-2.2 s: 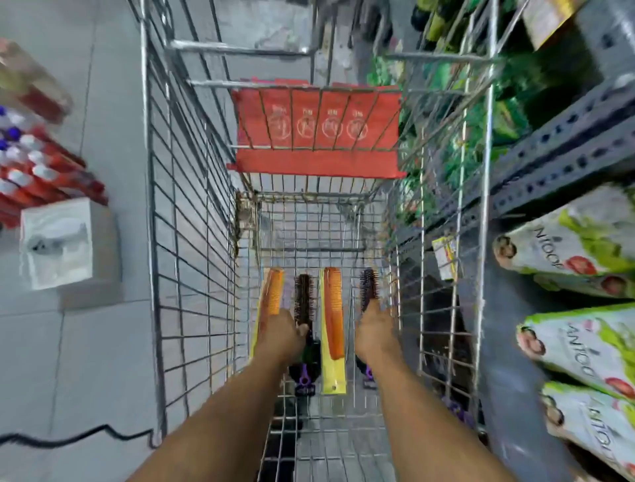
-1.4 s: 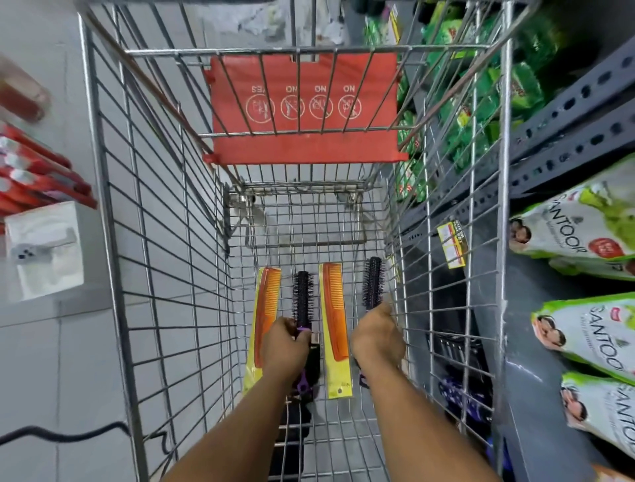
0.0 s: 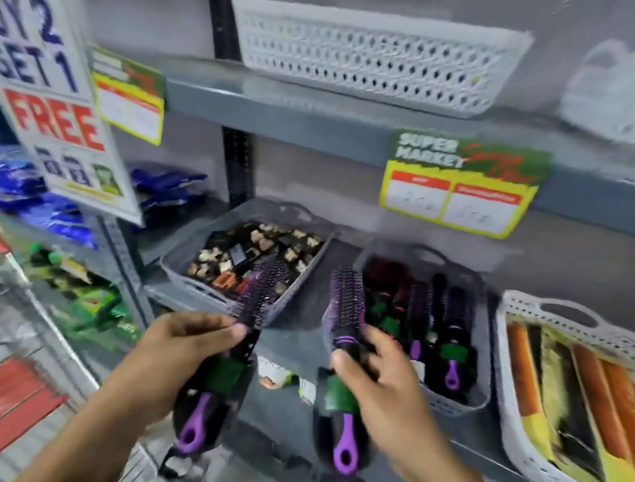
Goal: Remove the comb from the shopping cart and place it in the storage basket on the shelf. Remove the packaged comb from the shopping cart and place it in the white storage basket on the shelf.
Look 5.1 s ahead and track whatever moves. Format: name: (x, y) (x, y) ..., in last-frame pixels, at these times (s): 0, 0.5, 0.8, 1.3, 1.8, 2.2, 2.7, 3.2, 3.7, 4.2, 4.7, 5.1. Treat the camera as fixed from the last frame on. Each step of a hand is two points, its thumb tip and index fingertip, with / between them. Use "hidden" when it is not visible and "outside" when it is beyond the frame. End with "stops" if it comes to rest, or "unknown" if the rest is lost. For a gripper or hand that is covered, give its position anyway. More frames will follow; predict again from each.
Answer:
round hairbrush with purple handle: (228, 358) (364, 292) (360, 302) (360, 301) (362, 301) (361, 302) hidden hidden hidden hidden hidden (366, 306)
round hairbrush with purple handle: (345, 366) (402, 307) (398, 319) (398, 316) (400, 313) (401, 311) hidden hidden hidden hidden hidden (396, 318)
orange comb in yellow packaging: outside outside outside outside outside outside outside outside outside outside outside (149, 456)
left hand: (247, 337)/(246, 339) (376, 282)/(366, 281) (363, 296)/(356, 291) (357, 298)/(355, 294) (352, 308)/(354, 302) (348, 296)/(349, 287) (4, 436)/outside outside outside outside outside (75, 446)/(74, 452)
right hand: (329, 354)/(350, 323) (397, 296)/(416, 292) (394, 311)/(409, 310) (401, 308)/(411, 312) (401, 318)/(412, 314) (394, 297)/(394, 286) (146, 346)/(143, 332) outside outside outside outside (146, 422)/(134, 423)

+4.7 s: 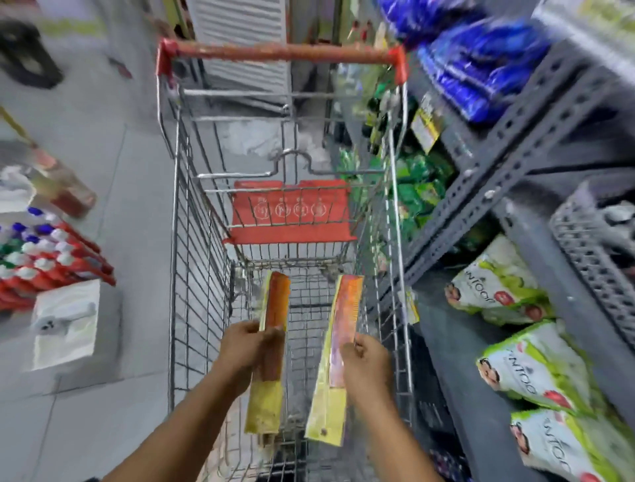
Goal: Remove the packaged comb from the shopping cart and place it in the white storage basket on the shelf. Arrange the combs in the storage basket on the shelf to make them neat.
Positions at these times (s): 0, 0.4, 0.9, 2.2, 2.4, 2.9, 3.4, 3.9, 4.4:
orange comb in yellow packaging: (269, 353) (363, 356) outside outside outside outside outside outside hidden
orange comb in yellow packaging: (336, 358) outside hidden hidden hidden hidden hidden hidden hidden
left hand: (283, 331)/(279, 337) (476, 378)/(467, 380) unknown
right hand: (343, 342)/(341, 358) (596, 457)/(569, 435) unknown

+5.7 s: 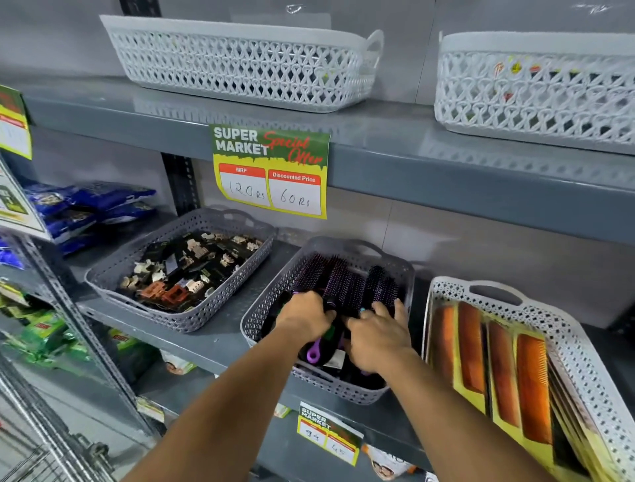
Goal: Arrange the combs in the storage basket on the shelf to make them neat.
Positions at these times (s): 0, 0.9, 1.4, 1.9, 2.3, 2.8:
left hand: (335, 313)/(318, 322) (322, 305)/(310, 314) (327, 304)/(315, 318) (320, 305)/(307, 311) (328, 310)/(312, 309) (321, 287)/(309, 273)
right hand: (352, 340)/(346, 321) (361, 348)/(339, 327) (362, 325)/(345, 307) (373, 320)/(345, 305) (371, 342)/(337, 315) (366, 315)/(367, 284)

